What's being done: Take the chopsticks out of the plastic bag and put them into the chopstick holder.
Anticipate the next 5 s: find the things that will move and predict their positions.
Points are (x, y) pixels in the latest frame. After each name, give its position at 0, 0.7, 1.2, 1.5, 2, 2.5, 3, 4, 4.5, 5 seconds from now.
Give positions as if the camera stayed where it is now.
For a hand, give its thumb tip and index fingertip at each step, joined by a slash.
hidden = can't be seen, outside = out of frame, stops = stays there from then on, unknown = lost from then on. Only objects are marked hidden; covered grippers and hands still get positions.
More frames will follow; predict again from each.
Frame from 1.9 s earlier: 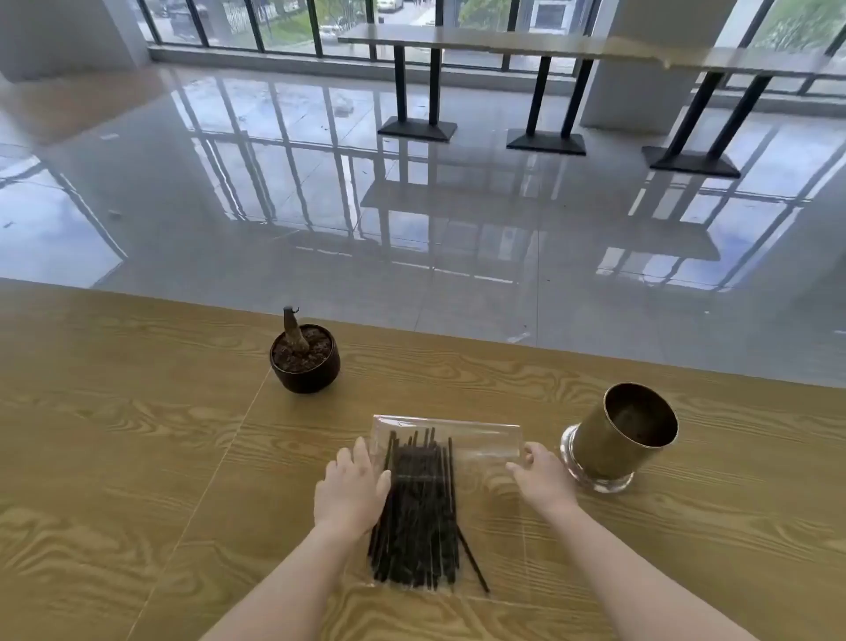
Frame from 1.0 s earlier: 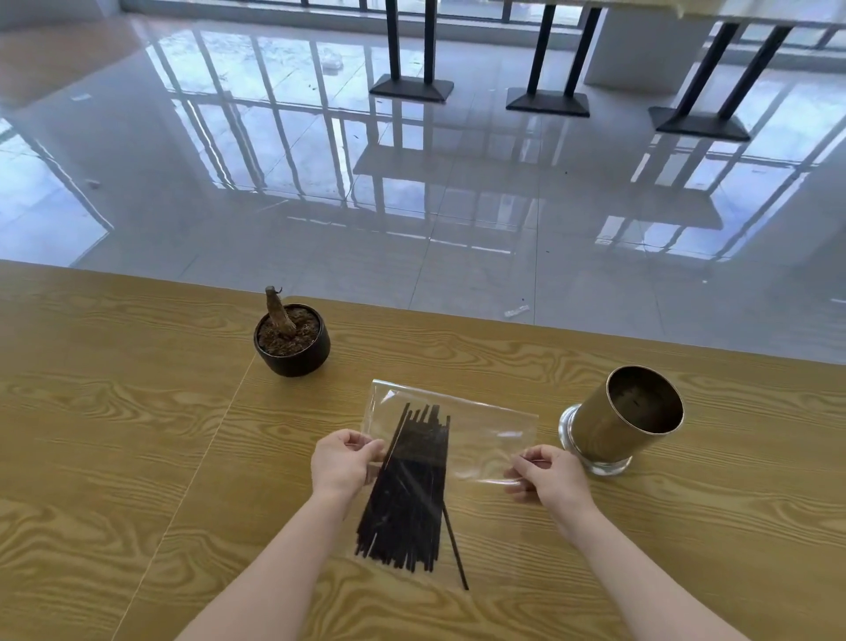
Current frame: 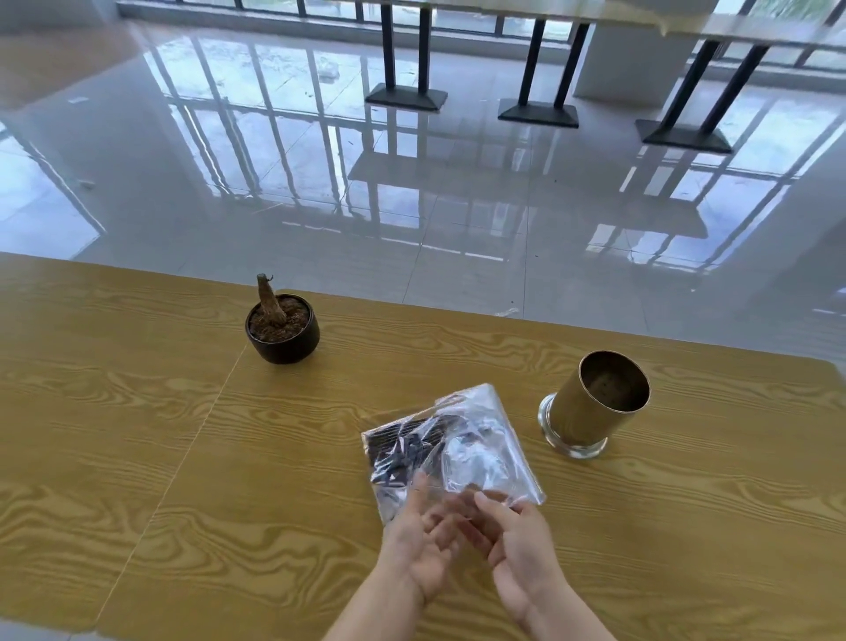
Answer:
clear plastic bag: (452, 456) (497, 435) (502, 437) (480, 418) (459, 399) (458, 400) (472, 436) (473, 420) (469, 407) (483, 376)
bundle of black chopsticks: (410, 448) (458, 450) (446, 481) (428, 448) (432, 437) (444, 441) (428, 444) (397, 437) (379, 422) (405, 410)
left hand: (434, 472)/(458, 493) (407, 468)/(393, 478) (449, 465)/(451, 437) (430, 432)/(428, 404) (453, 421)/(441, 367) (448, 420)/(445, 384) (452, 437)/(438, 401) (415, 431)/(403, 392) (386, 427)/(376, 388) (390, 385)/(353, 350)
right hand: (471, 503)/(469, 497) (557, 419)/(558, 413) (603, 352)/(590, 349) (578, 355)/(604, 320) (391, 408)/(409, 367) (435, 361)/(434, 364) (483, 300)/(474, 290) (543, 331)/(542, 317) (591, 251)/(589, 249) (495, 239)/(497, 254)

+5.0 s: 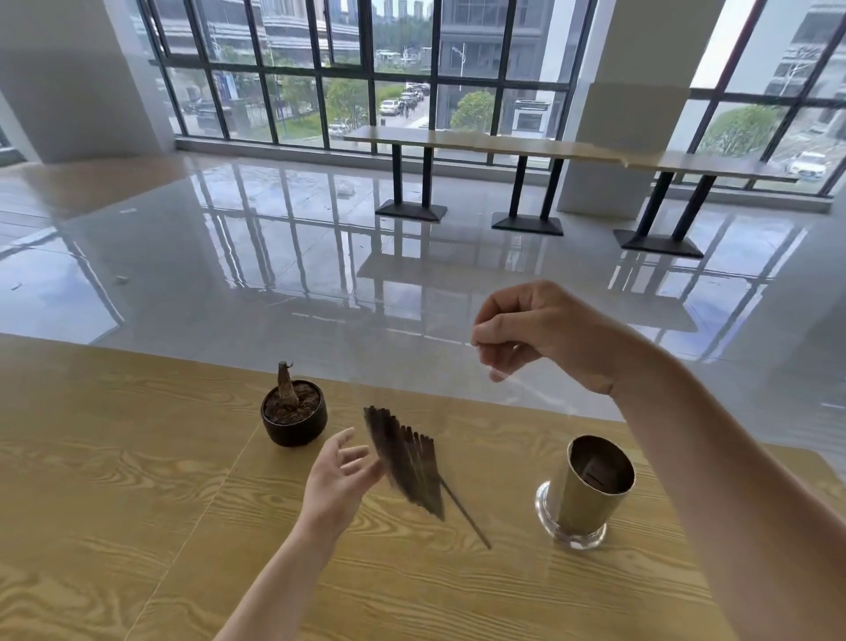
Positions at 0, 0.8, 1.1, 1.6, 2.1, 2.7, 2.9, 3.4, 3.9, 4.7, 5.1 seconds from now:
clear plastic bag: (469, 443) (499, 462) (502, 464) (484, 426) (474, 373) (421, 347) (387, 328) (369, 330) (380, 336) (410, 348) (460, 370)
bundle of black chopsticks: (407, 463) (423, 514) (473, 494) (459, 461) (433, 446) (408, 429) (395, 406) (405, 419) (406, 425) (456, 432) (511, 460)
left hand: (393, 460)/(360, 429) (448, 395)/(445, 371) (445, 398)/(435, 400) (381, 443)/(333, 382) (444, 467)/(446, 436) (409, 406)/(410, 398) (391, 386)/(392, 373) (408, 401)/(414, 380) (412, 407)/(415, 396) (428, 398)/(421, 377) (464, 399)/(451, 392)
right hand: (476, 337)/(477, 348) (491, 351)/(497, 359) (488, 342)/(493, 351) (485, 292)/(489, 299) (455, 204)/(459, 213) (676, 213)/(576, 257) (656, 436)/(587, 363) (510, 419)/(522, 415) (544, 388)/(543, 383) (555, 379)/(548, 377) (600, 451)/(606, 415)

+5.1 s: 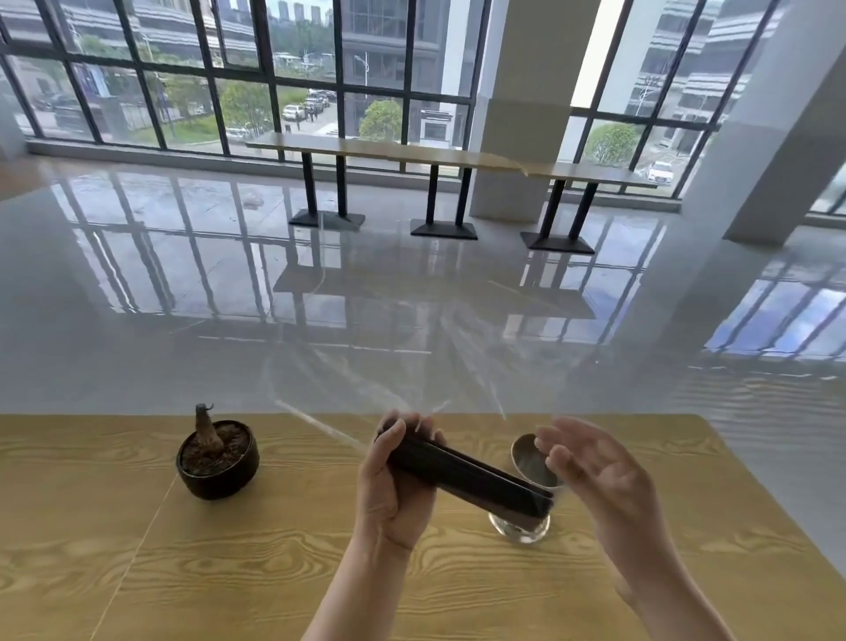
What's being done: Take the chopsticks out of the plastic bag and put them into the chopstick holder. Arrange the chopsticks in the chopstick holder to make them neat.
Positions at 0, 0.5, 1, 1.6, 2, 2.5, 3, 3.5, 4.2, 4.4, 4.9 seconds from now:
clear plastic bag: (410, 397) (550, 448) (732, 491) (703, 461) (675, 443) (669, 422) (672, 424) (667, 386) (746, 416) (727, 410) (478, 400)
bundle of black chopsticks: (465, 476) (603, 533) (742, 540) (754, 533) (704, 501) (559, 458) stops
left hand: (417, 426)/(402, 419) (563, 486)/(550, 464) (700, 494)/(692, 484) (711, 485)/(713, 490) (675, 466)/(679, 474) (642, 438)/(652, 448) (604, 424)/(651, 448) (609, 432)/(637, 450) (632, 408)/(633, 396) (607, 380)/(608, 372) (404, 400)/(397, 390)
right hand: (553, 461)/(553, 424) (741, 526)/(726, 515) outside outside (811, 421)/(799, 433) (739, 384)/(745, 382) (741, 373)/(737, 378) (804, 318)/(788, 329) outside outside (623, 408)/(618, 403)

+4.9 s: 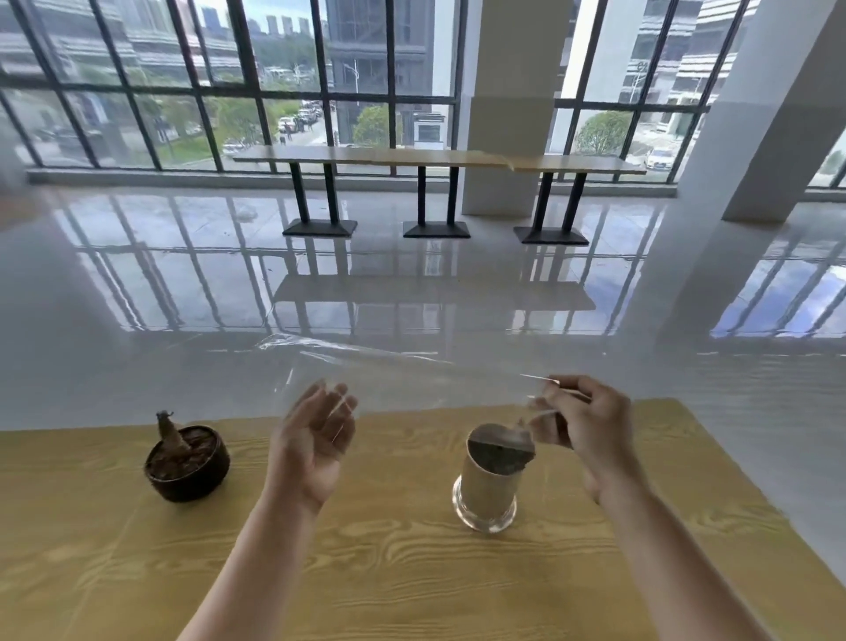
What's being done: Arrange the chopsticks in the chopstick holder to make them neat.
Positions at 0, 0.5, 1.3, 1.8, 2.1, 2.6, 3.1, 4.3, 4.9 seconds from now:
clear plastic bag: (403, 390) (297, 530) (281, 592) (280, 578) stops
bundle of black chopsticks: (505, 448) (505, 448) (505, 448) (505, 448) (505, 448) (505, 448) (513, 433) (493, 425) (494, 423)
left hand: (332, 395)/(328, 385) (224, 544)/(246, 522) outside (295, 606)/(280, 581) (409, 534)/(409, 506) (521, 475)/(504, 435) (514, 450)/(502, 440) (475, 417)/(470, 409) (473, 419)/(464, 400)
right hand: (545, 389)/(541, 385) (416, 469)/(410, 470) (388, 530)/(401, 517) (412, 536)/(416, 517) (514, 514)/(519, 501) (526, 468)/(537, 441) (525, 462)/(512, 442) (501, 410)/(500, 394) (523, 372)/(523, 369)

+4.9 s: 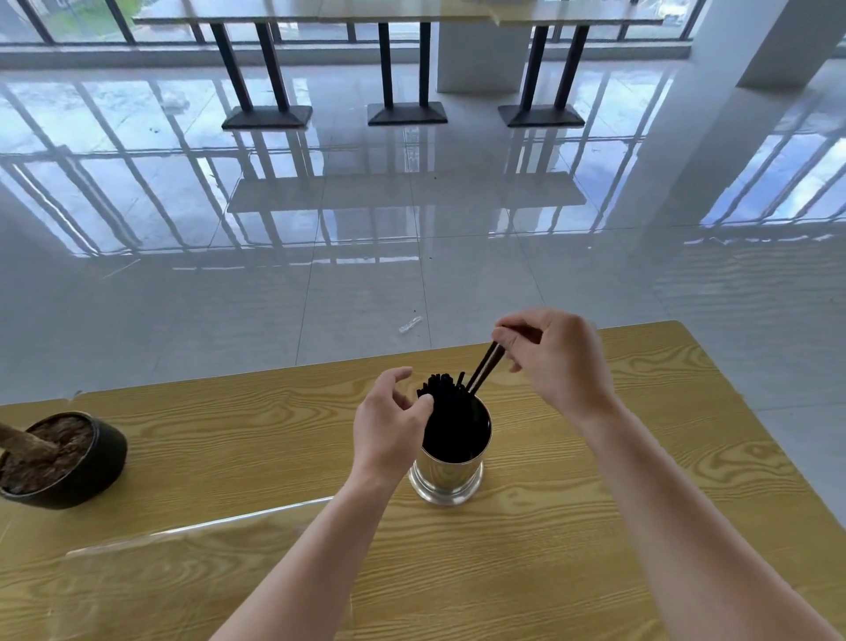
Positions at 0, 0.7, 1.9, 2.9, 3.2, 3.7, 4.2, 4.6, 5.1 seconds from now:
bundle of black chopsticks: (449, 414) (467, 456) (467, 456) (449, 420) stops
pair of black chopsticks: (482, 373) (456, 358) (479, 382) hidden hidden hidden hidden hidden hidden
left hand: (425, 395)/(415, 367) (448, 337)/(477, 356) (459, 382)/(458, 373) (436, 420)/(435, 424) (433, 417)/(414, 395) (433, 416)/(422, 403) (415, 408)/(412, 392) (418, 381)/(434, 386) (424, 382)/(430, 384)
right hand: (494, 333)/(494, 327) (537, 387)/(542, 374) (493, 326)/(496, 316) (467, 394)/(467, 390) (467, 389)/(475, 371) (437, 381)/(419, 372) (437, 377)/(431, 376) (434, 375)/(422, 372) (433, 378)/(425, 381)

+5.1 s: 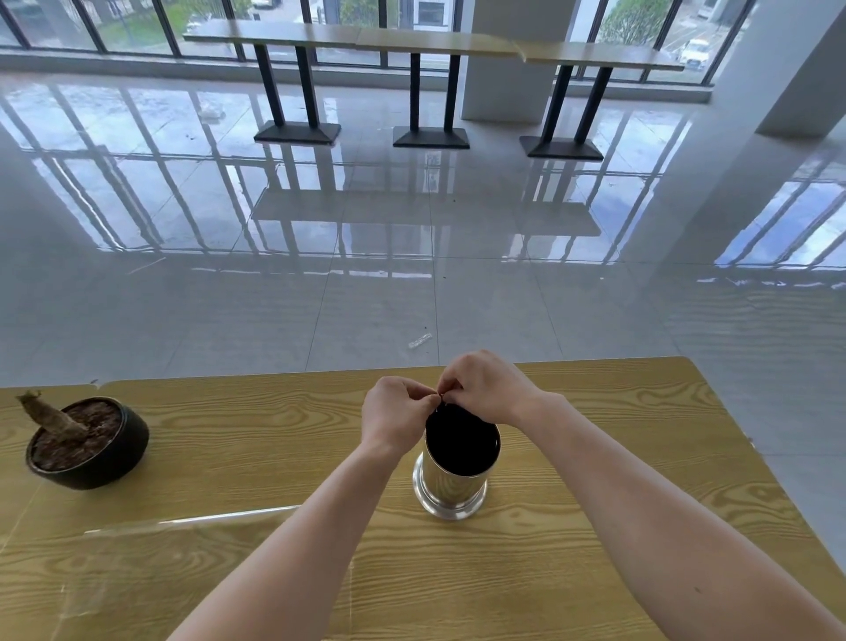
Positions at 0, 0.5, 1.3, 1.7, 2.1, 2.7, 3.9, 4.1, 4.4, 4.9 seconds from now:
few black chopsticks: hidden hidden (456, 378) (455, 382) (461, 381) (413, 359) (527, 365) (522, 388) (498, 391) hidden
left hand: (439, 394)/(444, 397) (434, 392)/(440, 400) (446, 354)/(448, 353) (452, 336)/(458, 342) (448, 317)/(468, 331) (375, 287)/(392, 290) (375, 390)/(377, 386) (419, 432)/(408, 413) (448, 431)/(424, 403) (443, 431)/(423, 391)
right hand: (448, 392)/(439, 394) (445, 393)/(432, 398) (461, 340)/(455, 340) (462, 346)/(454, 348) (465, 323)/(453, 327) (501, 373)/(495, 369) (566, 323)/(553, 334) (528, 348)/(529, 360) (482, 378)/(492, 396) (484, 406)/(488, 377)

